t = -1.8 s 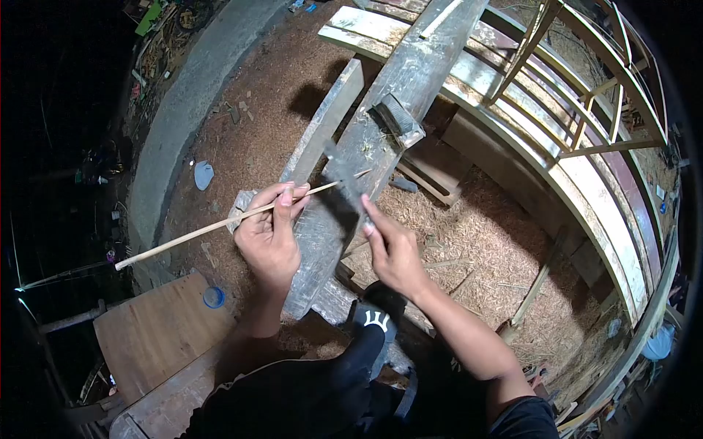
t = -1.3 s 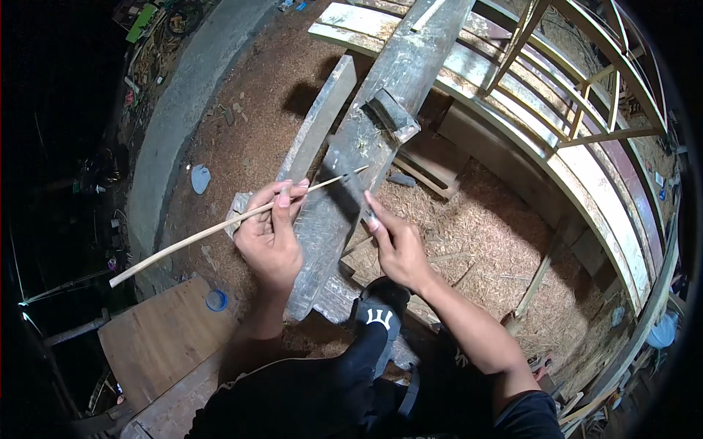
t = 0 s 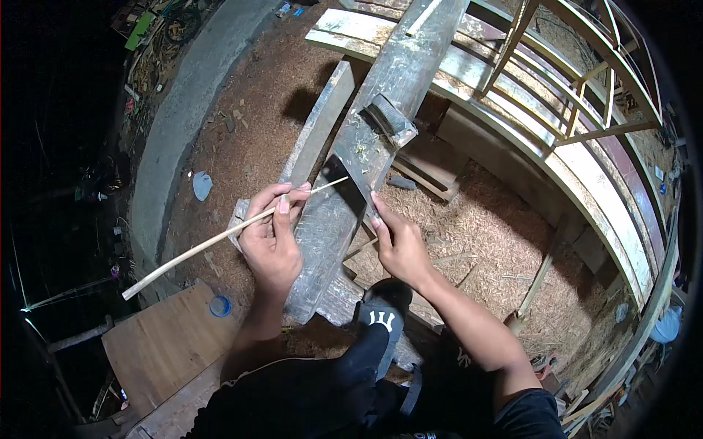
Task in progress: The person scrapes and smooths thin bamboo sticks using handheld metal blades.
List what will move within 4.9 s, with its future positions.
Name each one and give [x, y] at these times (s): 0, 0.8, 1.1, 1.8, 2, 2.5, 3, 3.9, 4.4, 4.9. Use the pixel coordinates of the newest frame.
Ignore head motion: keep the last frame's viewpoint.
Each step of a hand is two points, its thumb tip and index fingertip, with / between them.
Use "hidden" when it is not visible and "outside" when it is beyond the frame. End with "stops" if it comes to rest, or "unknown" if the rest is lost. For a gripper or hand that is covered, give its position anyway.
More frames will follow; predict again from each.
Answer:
long thin bamboo stick: [235, 228] [247, 232] [247, 232] [246, 233] [245, 226] [240, 220] [221, 209] [224, 209] [232, 218] [239, 229]
long metal knife: [359, 187] [358, 187] [349, 189] [351, 189] [359, 187] [356, 192] [359, 193] [365, 203] [361, 197] [351, 196]
left hand: [283, 202]/[286, 183] [290, 203]/[291, 184] [290, 206]/[291, 190] [291, 203]/[297, 194] [289, 198]/[292, 186] [289, 201]/[279, 185] [296, 187]/[292, 180] [310, 197]/[305, 187] [303, 194]/[301, 186] [305, 200]/[304, 192]
right hand: [374, 225]/[371, 197] [379, 221]/[375, 199] [369, 230]/[365, 201] [375, 228]/[373, 201] [377, 222]/[374, 198] [380, 222]/[378, 199] [378, 227]/[375, 205] [381, 242]/[384, 208] [386, 245]/[387, 214] [382, 243]/[379, 211]

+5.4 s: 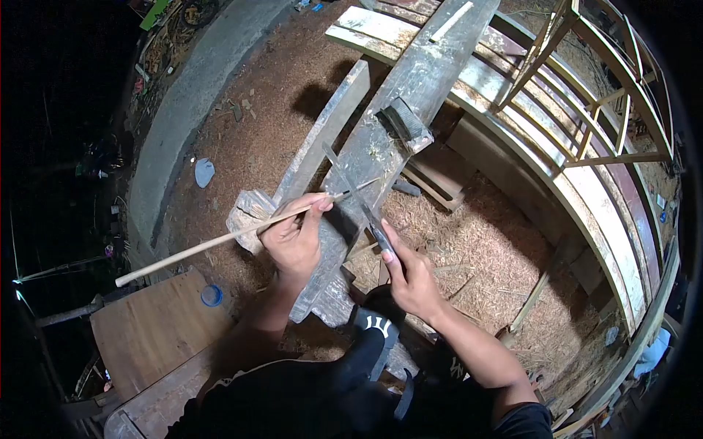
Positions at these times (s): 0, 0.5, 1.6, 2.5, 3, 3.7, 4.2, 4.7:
long metal knife: [360, 202] [371, 208] [368, 206] [378, 210] [367, 205] [368, 206] [366, 209] [385, 202]

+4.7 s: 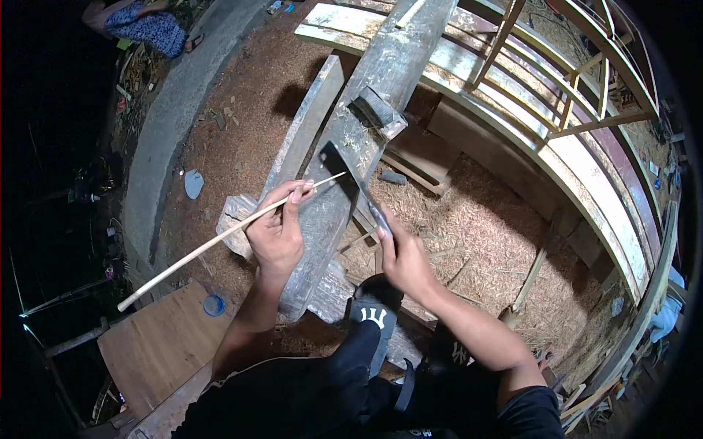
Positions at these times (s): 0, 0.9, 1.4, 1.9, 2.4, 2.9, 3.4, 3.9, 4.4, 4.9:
long thin bamboo stick: [233, 228] [225, 207] [233, 206] [233, 210] [234, 210] [235, 212] [234, 217] stops
long metal knife: [362, 191] [384, 177] [344, 184] [355, 187] [348, 195] [347, 190] [346, 196] [337, 194] [341, 195] [344, 194]
left hand: [295, 194]/[298, 182] [264, 182]/[264, 174] [271, 182]/[275, 173] [278, 182]/[281, 173] [277, 181]/[282, 174] [279, 184]/[279, 175] [281, 193]/[286, 177] [287, 193]/[293, 180] [289, 194]/[298, 182] [293, 192]/[302, 178]
right hand: [377, 242]/[378, 211] [396, 227]/[385, 226] [372, 236]/[372, 210] [379, 231]/[377, 203] [376, 236]/[377, 205] [377, 238]/[378, 205] [377, 232]/[376, 201] [375, 240]/[374, 207] [378, 242]/[377, 214] [375, 243]/[375, 208]

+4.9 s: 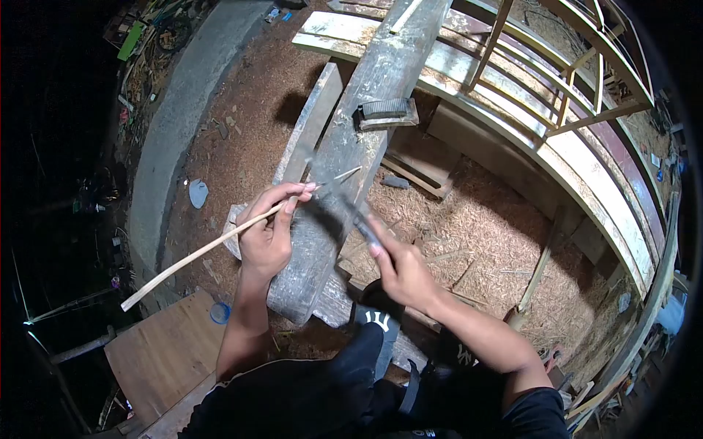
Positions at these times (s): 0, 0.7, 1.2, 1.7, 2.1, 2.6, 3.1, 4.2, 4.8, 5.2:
long metal knife: [344, 200] [356, 189] [354, 182] [354, 183] [335, 197] [357, 186] [335, 205] [357, 189] [371, 185] [374, 185]
left hand: [293, 200]/[301, 186] [282, 200]/[278, 193] [289, 204]/[289, 196] [288, 197]/[287, 190] [295, 204]/[294, 195] [291, 197]/[289, 190] [294, 194]/[294, 188] [301, 197]/[299, 194] [299, 198]/[298, 197] [292, 197]/[291, 194]
right hand: [375, 247]/[374, 213] [368, 246]/[370, 214] [372, 239]/[375, 211] [373, 239]/[375, 215] [373, 244]/[370, 213] [384, 231]/[383, 204] [369, 250]/[360, 217] [378, 238]/[378, 210] [389, 231]/[389, 209] [393, 227]/[390, 207]

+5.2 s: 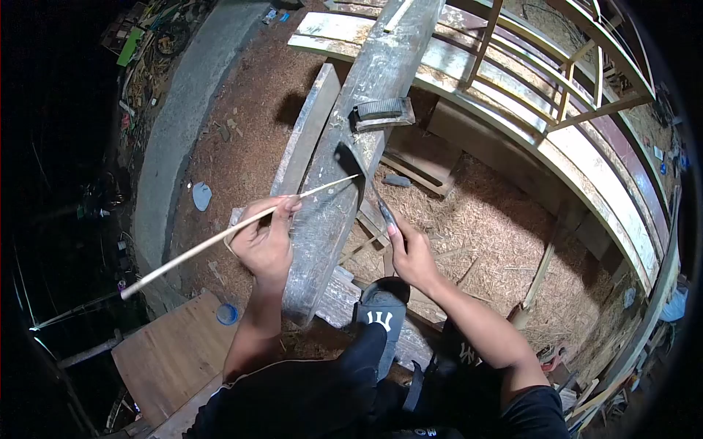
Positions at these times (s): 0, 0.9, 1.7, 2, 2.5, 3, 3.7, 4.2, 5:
long thin bamboo stick: [238, 226] [237, 231] [199, 180] [204, 181] [207, 191] [209, 195] [213, 191] stops
long metal knife: [371, 187] [343, 189] [343, 190] [337, 185] [278, 182] [338, 176] [291, 181] [334, 179] [303, 178]
left hand: [288, 202]/[286, 199] [212, 216]/[183, 179] [138, 180]/[154, 135] [138, 187]/[167, 143] [166, 193]/[197, 184] [159, 205]/[195, 197] [192, 184]/[202, 174] [199, 180]/[203, 177] [201, 180]/[195, 178]
right hand: [391, 228]/[389, 208] [372, 241]/[371, 220] [373, 246]/[370, 221] [365, 245]/[364, 219] [324, 248]/[322, 231] [355, 217]/[359, 228] [325, 237]/[334, 242] [353, 219]/[354, 233] [334, 226]/[341, 239]

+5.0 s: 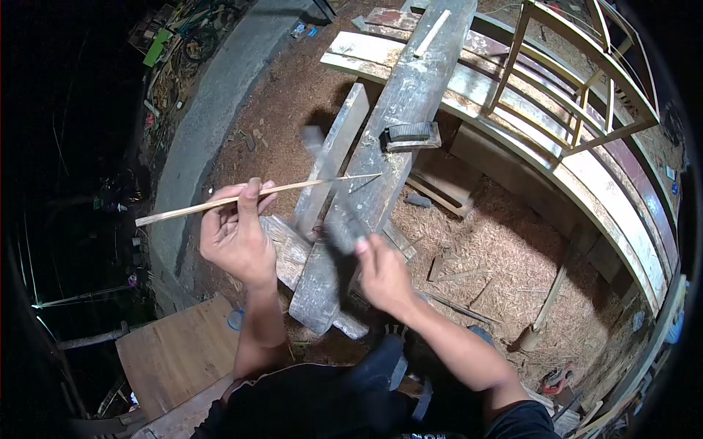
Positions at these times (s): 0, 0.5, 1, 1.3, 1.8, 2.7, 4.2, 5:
long metal knife: [337, 192] [329, 193] [351, 188] [365, 191] [349, 186] [322, 186] [365, 192] [367, 185]
left hand: [248, 184]/[241, 182] [250, 181]/[244, 182] [249, 181]/[243, 182] [249, 181]/[243, 182] [253, 188]/[249, 191] [251, 182]/[250, 182] [247, 188]/[251, 175] [250, 193]/[257, 182]
right hand: [364, 239]/[369, 251] [361, 248]/[369, 253] [371, 235]/[374, 245] [377, 231]/[378, 247] [369, 231]/[374, 242] [354, 248]/[361, 254] [377, 233]/[376, 248] [381, 234]/[384, 247]

